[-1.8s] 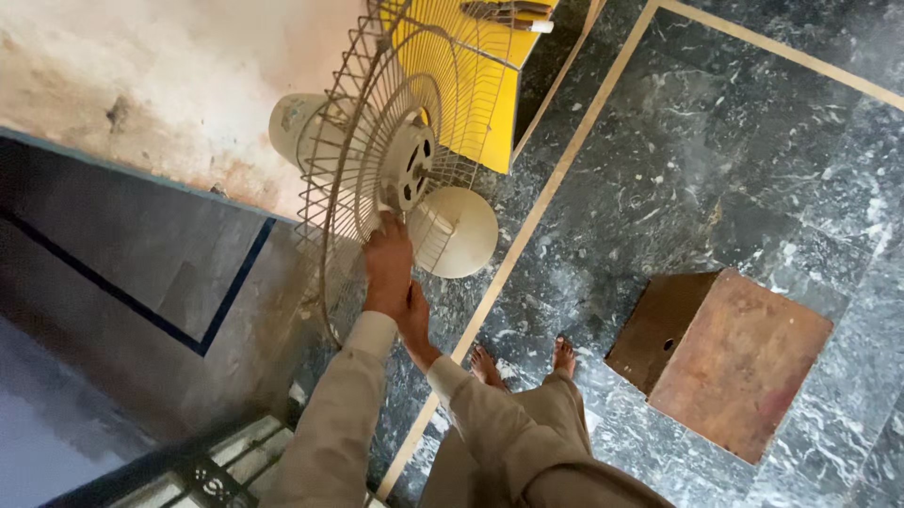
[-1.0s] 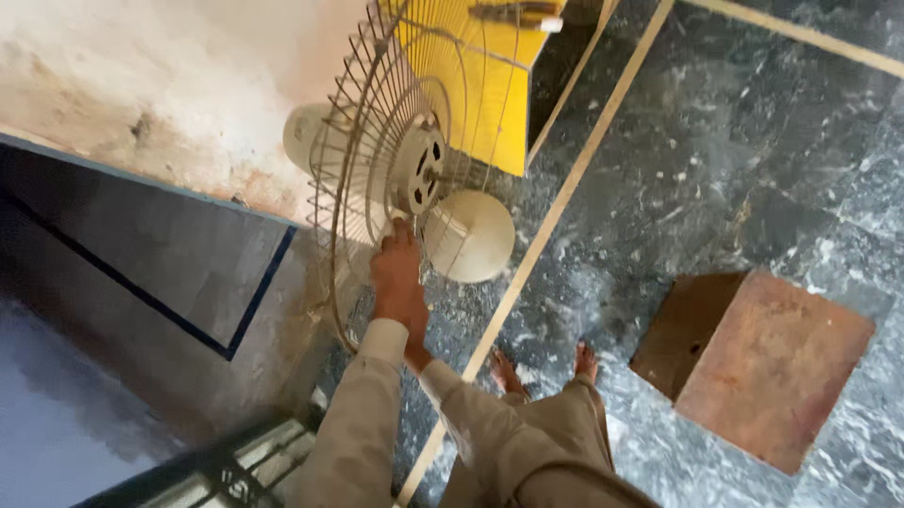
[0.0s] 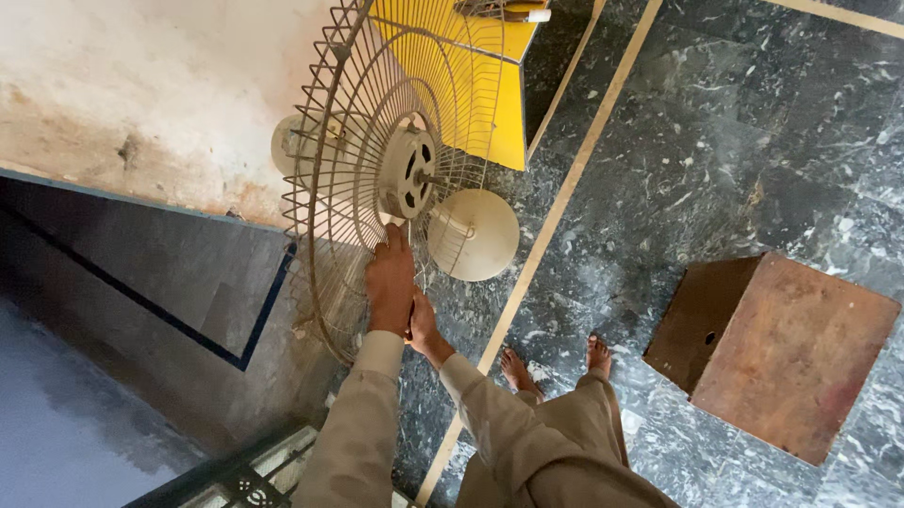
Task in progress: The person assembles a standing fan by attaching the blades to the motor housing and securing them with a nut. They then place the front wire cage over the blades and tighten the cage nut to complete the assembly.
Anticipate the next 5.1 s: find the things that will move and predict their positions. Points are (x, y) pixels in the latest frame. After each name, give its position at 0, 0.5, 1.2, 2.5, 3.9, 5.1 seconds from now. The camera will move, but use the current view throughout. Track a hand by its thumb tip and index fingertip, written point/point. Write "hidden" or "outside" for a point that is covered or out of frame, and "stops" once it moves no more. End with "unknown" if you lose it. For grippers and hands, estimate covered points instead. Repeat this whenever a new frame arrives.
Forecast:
screwdriver with black and orange handle: hidden (426, 287) (516, 240) (586, 41) outside outside
left hand: (392, 264)/(392, 229) (421, 294)/(403, 265) (508, 255)/(471, 245) (611, 100)/(553, 70) outside outside
right hand: (411, 286)/(394, 300) (431, 306)/(431, 302) (535, 245)/(524, 229) (616, 29)/(586, 14) outside outside

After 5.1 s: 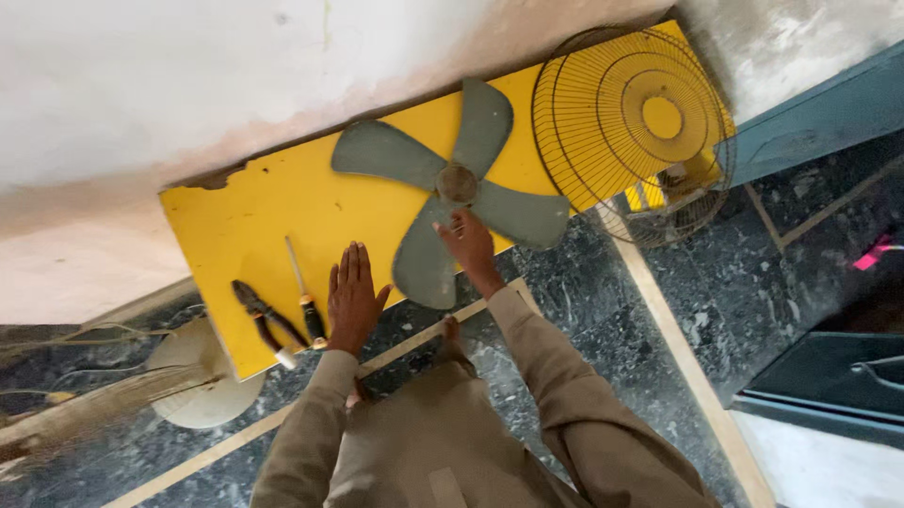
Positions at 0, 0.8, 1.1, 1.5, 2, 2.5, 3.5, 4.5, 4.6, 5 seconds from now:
grey four-blade fan propeller: (455, 183) (455, 183) (456, 195) (469, 181) (464, 240) (432, 305) (368, 394) outside outside outside
left hand: (390, 287)/(360, 247) (464, 222)/(428, 192) (472, 219)/(435, 192) (472, 211)/(432, 175) (460, 263)/(402, 237) (431, 327)/(383, 311) (376, 411)/(313, 420) outside outside outside
right hand: (435, 229)/(452, 219) (476, 206)/(496, 190) (463, 208)/(485, 191) (477, 205)/(498, 183) (477, 261)/(505, 232) (444, 325)/(467, 292) (394, 407)/(399, 369) outside outside outside

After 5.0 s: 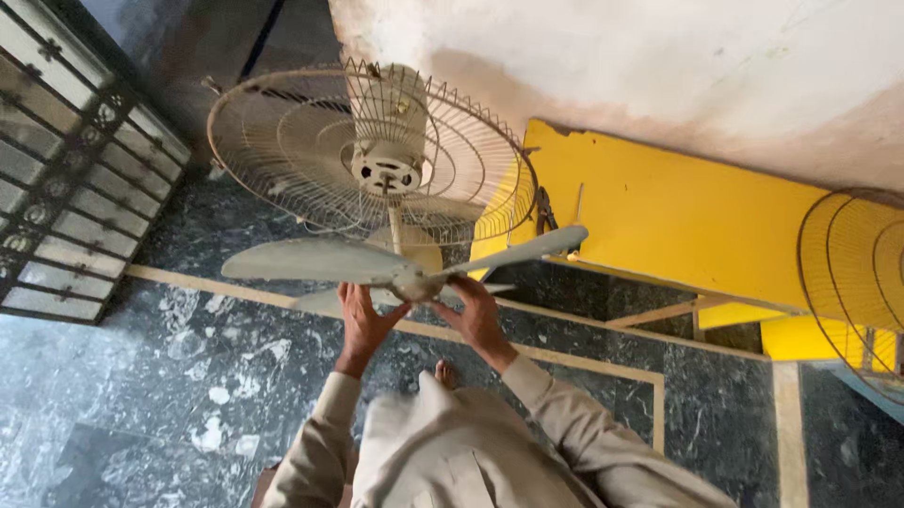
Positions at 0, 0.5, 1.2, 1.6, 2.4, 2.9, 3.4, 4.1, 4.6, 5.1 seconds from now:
grey four-blade fan propeller: (415, 282) (389, 272) (384, 260) (384, 255) (375, 244) (379, 253) (380, 259) (377, 252) (377, 250) (372, 245)
left hand: (409, 307)/(374, 269) (379, 291)/(361, 262) (368, 266)/(356, 246) (362, 248)/(358, 243) (355, 243)/(350, 237) (358, 250)/(358, 242) (358, 263)/(359, 253) (357, 249)/(357, 240) (355, 250)/(355, 243) (352, 242)/(354, 235)
right hand: (434, 306)/(444, 281) (410, 293)/(421, 270) (396, 280)/(414, 264) (399, 272)/(413, 255) (396, 267)/(408, 249) (393, 273)/(408, 257) (390, 278)/(406, 257) (383, 189)/(394, 189) (379, 187)/(393, 197) (382, 188)/(387, 198)

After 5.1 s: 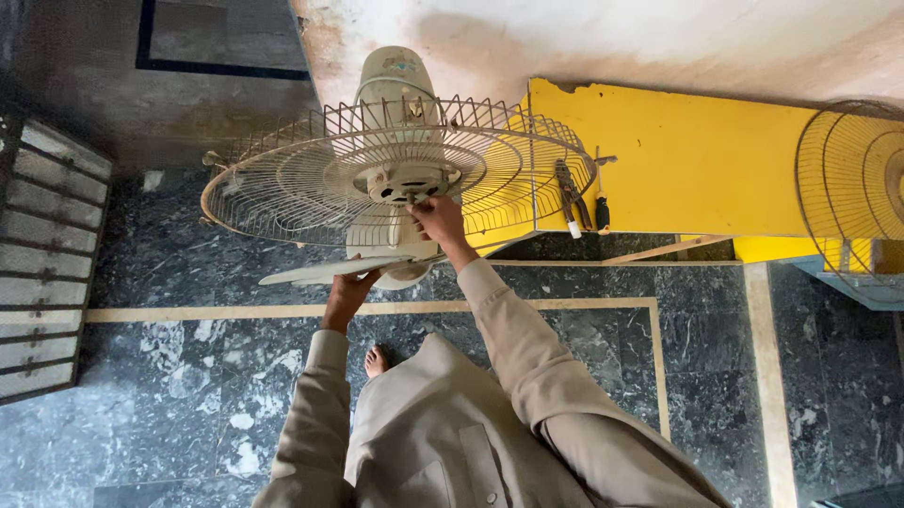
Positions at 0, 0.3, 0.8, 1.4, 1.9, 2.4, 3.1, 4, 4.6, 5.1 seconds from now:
grey four-blade fan propeller: (404, 267) (406, 265) (406, 265) (407, 264) (407, 265) (411, 265) (432, 274) (436, 280) (428, 276) (419, 265)
left hand: (382, 268)/(381, 260) (383, 267)/(382, 258) (384, 267)/(381, 260) (386, 267)/(384, 257) (387, 268)/(385, 258) (388, 265)/(387, 257) (411, 311)/(418, 293) (421, 321)/(423, 302) (393, 290)/(399, 280) (386, 275)/(389, 266)
right hand: (407, 206)/(412, 214) (409, 207)/(411, 214) (410, 206)/(411, 213) (413, 205)/(412, 211) (421, 202)/(423, 201) (430, 242)/(437, 241) (444, 273)/(453, 268) (444, 282)/(455, 276) (463, 318)/(477, 291) (432, 289)/(456, 241)

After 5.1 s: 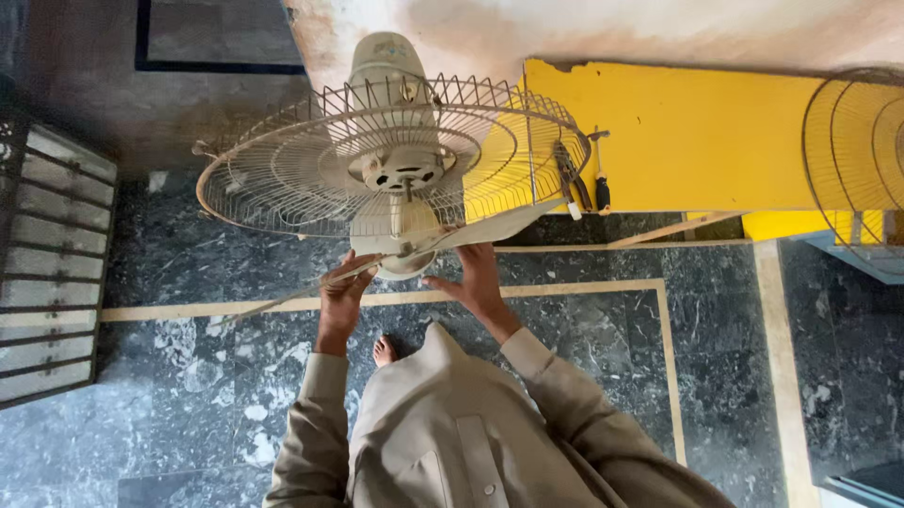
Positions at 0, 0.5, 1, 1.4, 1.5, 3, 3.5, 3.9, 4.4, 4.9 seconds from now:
grey four-blade fan propeller: (408, 258) (406, 252) (404, 237) (401, 226) (402, 225) (404, 222) (404, 223) (404, 223) (405, 221) (408, 243)
left hand: (376, 270)/(378, 260) (379, 257)/(378, 245) (377, 241)/(373, 233) (376, 230)/(372, 221) (377, 228)/(373, 218) (375, 225)/(374, 220) (376, 224)/(373, 216) (379, 225)/(374, 215) (379, 224)/(375, 214) (380, 245)/(380, 240)
right hand: (422, 282)/(444, 233) (420, 267)/(443, 235) (415, 252)/(435, 224) (414, 242)/(435, 211) (415, 242)/(436, 211) (415, 237)/(434, 209) (417, 238)/(436, 209) (417, 237)/(436, 205) (416, 236)/(433, 202) (422, 261)/(437, 231)

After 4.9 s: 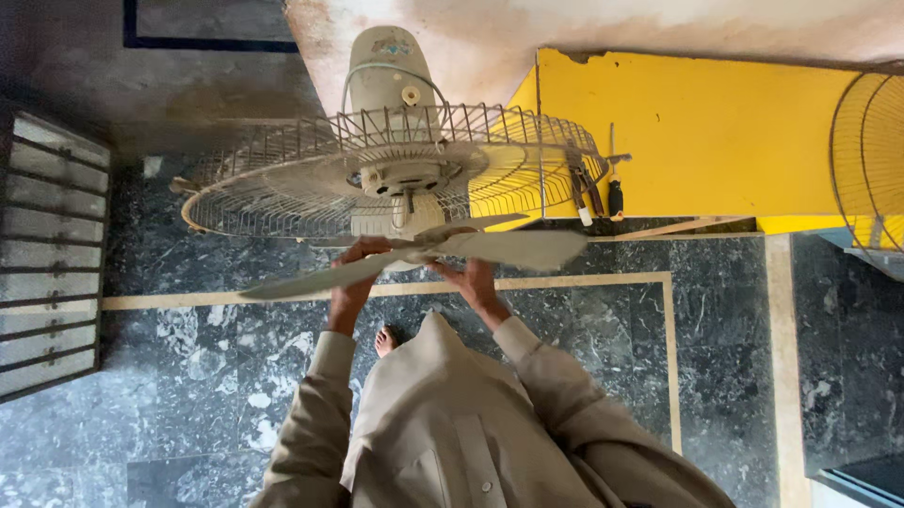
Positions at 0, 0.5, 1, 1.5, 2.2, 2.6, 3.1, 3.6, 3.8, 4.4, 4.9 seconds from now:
grey four-blade fan propeller: (415, 251) (421, 273) (434, 288) (437, 306) (434, 310) (433, 306) (417, 298) (417, 300) (415, 299) (415, 297) (413, 291)
left hand: (387, 255)/(387, 249) (386, 292)/(383, 272) (363, 304)/(379, 278) (386, 333)/(394, 303) (396, 336)/(395, 314) (382, 334)/(392, 313) (334, 316)/(362, 284) (349, 315)/(372, 295) (364, 320)/(379, 304) (335, 312)/(361, 281) (339, 326)/(359, 283)
right hand: (430, 268)/(446, 238) (447, 306)/(453, 279) (470, 300)/(468, 279) (498, 298)/(471, 283) (473, 316)/(438, 309) (466, 261)/(442, 233) (453, 227)/(422, 207) (423, 208)/(422, 213) (419, 204)/(419, 212) (418, 205)/(419, 214) (455, 292)/(424, 295)

